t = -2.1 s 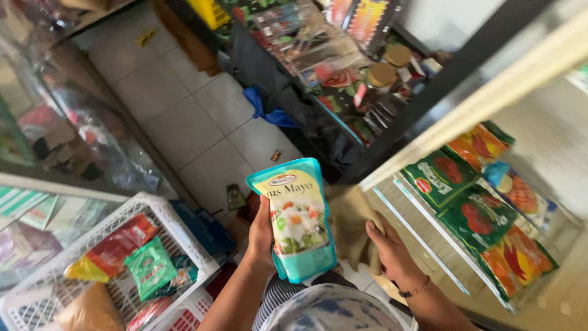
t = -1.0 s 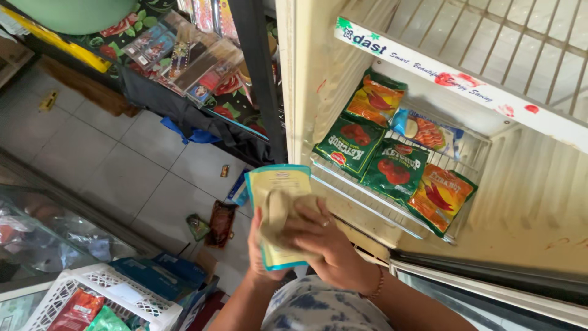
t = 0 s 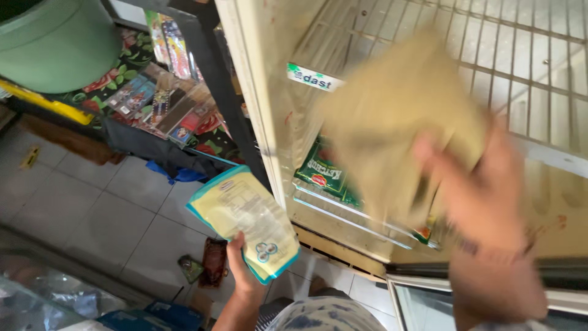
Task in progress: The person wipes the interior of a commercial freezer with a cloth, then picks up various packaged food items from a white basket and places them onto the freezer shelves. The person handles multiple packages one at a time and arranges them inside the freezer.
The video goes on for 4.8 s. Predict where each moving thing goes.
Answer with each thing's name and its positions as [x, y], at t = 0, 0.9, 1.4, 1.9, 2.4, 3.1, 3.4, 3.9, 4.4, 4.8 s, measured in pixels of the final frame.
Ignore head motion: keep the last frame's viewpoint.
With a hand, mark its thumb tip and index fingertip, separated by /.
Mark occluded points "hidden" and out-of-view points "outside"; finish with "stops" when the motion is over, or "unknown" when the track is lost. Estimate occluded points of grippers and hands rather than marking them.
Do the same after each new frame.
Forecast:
teal and cream mayonnaise pouch: [246, 222] [337, 217] [391, 183] [436, 154] stops
tan cleaning cloth: [400, 129] [409, 65] [409, 65] [409, 65] [409, 65] [409, 65] [409, 65] [409, 65] [409, 65] [403, 41]
green Antaka packet: outside outside outside outside outside outside outside outside [204, 280] [281, 242]
left hand: [238, 234]/[255, 214] [341, 236]/[333, 202] [309, 245]/[307, 227] [284, 251]/[282, 235] outside/[152, 330] outside outside outside [183, 277]/[202, 260] [243, 226]/[280, 213]
right hand: [419, 147]/[437, 105] [345, 216]/[341, 206] [426, 152]/[419, 148] [381, 174]/[371, 174] [249, 232]/[245, 234] outside outside outside [225, 224]/[209, 216] [406, 67]/[416, 25]

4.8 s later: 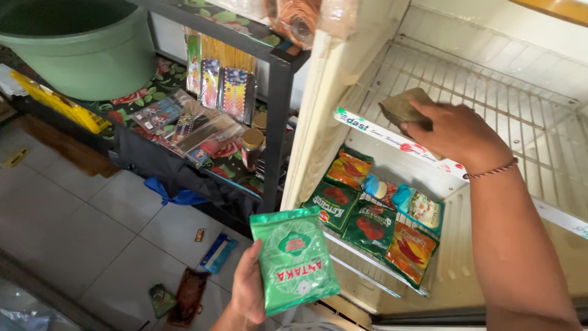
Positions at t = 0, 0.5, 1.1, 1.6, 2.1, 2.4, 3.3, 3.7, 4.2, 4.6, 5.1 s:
tan cleaning cloth: [407, 109] [405, 154] [365, 190] [365, 216] [318, 240] [304, 208] [361, 260] [348, 283] [452, 155] [421, 153] [350, 226]
green Antaka packet: [294, 259] [326, 233] [329, 244] [319, 245] [307, 205] [298, 256] [338, 233] [349, 215] [450, 74] [394, 101] [394, 101]
left hand: [258, 242]/[290, 236] [286, 210]/[325, 208] [292, 233]/[319, 222] [277, 232]/[310, 221] [294, 232]/[312, 213] [278, 233]/[299, 220] [327, 266]/[329, 220] [313, 244]/[329, 189] [368, 283]/[360, 221] [332, 260]/[334, 223] [265, 272]/[261, 251]
right hand: [409, 128]/[416, 99] [436, 155]/[431, 141] [360, 200]/[367, 178] [377, 216]/[365, 206] [323, 266]/[325, 237] [323, 233]/[327, 214] [348, 248]/[348, 229] [332, 287]/[346, 236] [471, 95]/[454, 89] [409, 140]/[412, 114] [351, 187]/[339, 164]

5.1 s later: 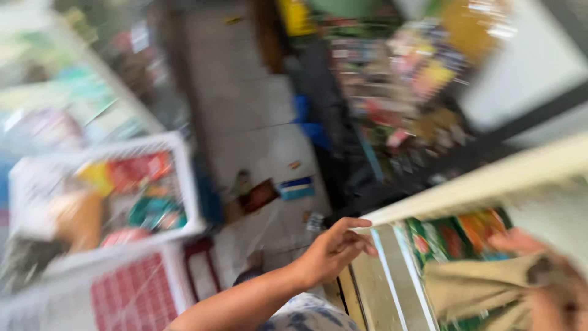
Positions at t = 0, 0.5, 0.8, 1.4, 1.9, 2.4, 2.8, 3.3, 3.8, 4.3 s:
tan cleaning cloth: [482, 290] [290, 217] [249, 192] [237, 188] [236, 173] [165, 168] [257, 110] [379, 196] [550, 240] outside
red and yellow sauce pouch: [127, 173] [127, 173] [127, 173] [134, 173] [123, 182] [165, 137] [237, 159] [300, 209] [390, 230] [436, 237]
left hand: [363, 245]/[372, 227] [184, 206]/[183, 199] [161, 182]/[161, 184] [114, 179]/[116, 181] [110, 194]/[113, 195] [135, 150]/[140, 155] [196, 127]/[204, 127] [330, 194]/[352, 201] [366, 211]/[389, 217] [430, 209]/[460, 219]
right hand: [524, 260]/[528, 226] [307, 197]/[303, 198] [266, 175]/[264, 175] [251, 171]/[252, 171] [251, 155]/[249, 152] [181, 194]/[154, 174] [261, 144]/[273, 105] [355, 171]/[369, 171] [482, 194]/[508, 193] [473, 248]/[522, 229]

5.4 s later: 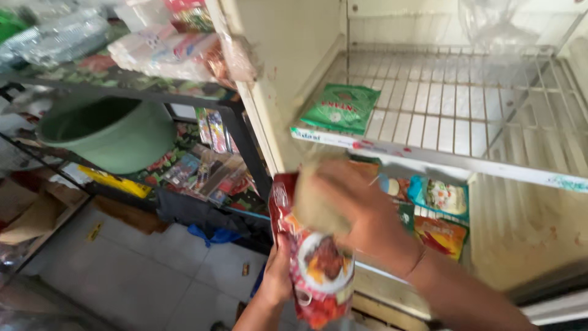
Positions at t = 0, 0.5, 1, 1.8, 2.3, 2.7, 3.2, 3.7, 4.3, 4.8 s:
tan cleaning cloth: [320, 198] [368, 202] [369, 261] [468, 174] [571, 151] stops
red and yellow sauce pouch: [314, 253] [280, 221] [271, 201] [425, 101] [422, 97] [424, 78] [418, 98] [415, 102] [418, 106] [414, 103]
left hand: [282, 236]/[305, 222] [242, 221]/[266, 194] [231, 205]/[257, 179] [405, 57]/[389, 61] [396, 128]/[407, 97] [391, 104]/[426, 73] [382, 143]/[406, 117] [411, 160]/[418, 127] [393, 149]/[403, 120] [370, 136]/[381, 119]
right hand: [329, 230]/[322, 187] [361, 220]/[364, 193] [372, 257]/[372, 237] [448, 104]/[445, 103] [498, 123]/[531, 87] [462, 98]/[457, 75] [447, 141]/[460, 109] [406, 93]/[418, 64] [390, 78]/[404, 56] [420, 97]/[442, 76]

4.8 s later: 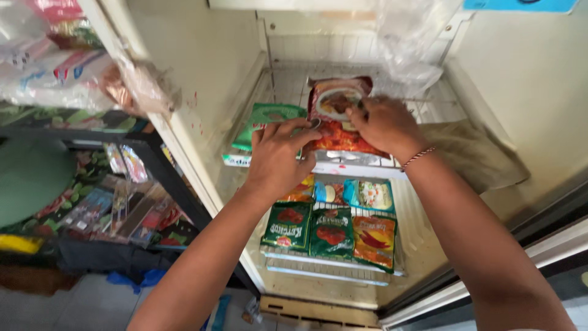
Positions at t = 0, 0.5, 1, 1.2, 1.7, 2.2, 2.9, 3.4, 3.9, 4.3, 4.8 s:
tan cleaning cloth: [473, 154] [473, 154] [473, 154] [473, 154] [473, 154] [473, 154] [473, 154] [473, 154] [451, 132] [283, 262] [263, 269]
teal Bango soy sauce pouch: hidden hidden outside outside outside outside outside [271, 308] [312, 274] outside [307, 311]
left hand: [310, 156]/[319, 138] [285, 252]/[285, 237] outside outside outside outside outside [250, 300]/[281, 290] [277, 255]/[315, 255] [288, 271]/[305, 262] [297, 301]/[304, 278]
right hand: [348, 113]/[363, 92] [348, 158]/[344, 124] outside outside outside outside outside [274, 218]/[274, 199] [447, 136]/[455, 125] [288, 291]/[298, 257] [277, 285]/[272, 274]

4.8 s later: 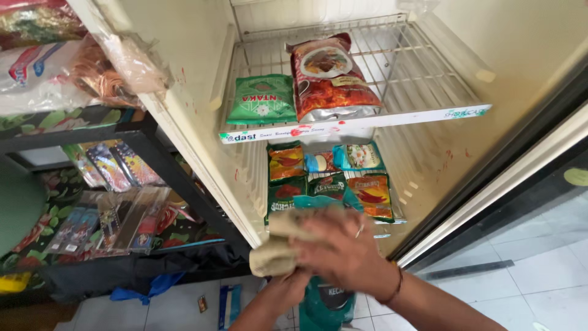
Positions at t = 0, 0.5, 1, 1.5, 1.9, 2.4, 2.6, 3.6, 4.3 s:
tan cleaning cloth: [283, 244] [289, 237] [284, 243] [298, 235] [359, 217] [325, 248] [375, 200] [360, 275] [363, 224]
teal Bango soy sauce pouch: [326, 276] [310, 265] [295, 233] [298, 243] [288, 250] [300, 258] [311, 274] [270, 237] [267, 194]
left hand: [313, 270]/[315, 249] [266, 236]/[311, 222] [280, 231]/[294, 216] [264, 231]/[284, 206] [240, 225]/[275, 203] [287, 250]/[301, 236] [289, 258]/[310, 239] [219, 225]/[249, 201] [213, 193]/[234, 165]
right hand: [301, 255]/[294, 246] [292, 268]/[291, 243] [304, 268]/[295, 243] [315, 261]/[310, 234] [364, 244]/[366, 222] [344, 257]/[333, 251] [371, 216]/[371, 193] [360, 261]/[361, 257] [366, 243]/[368, 226]

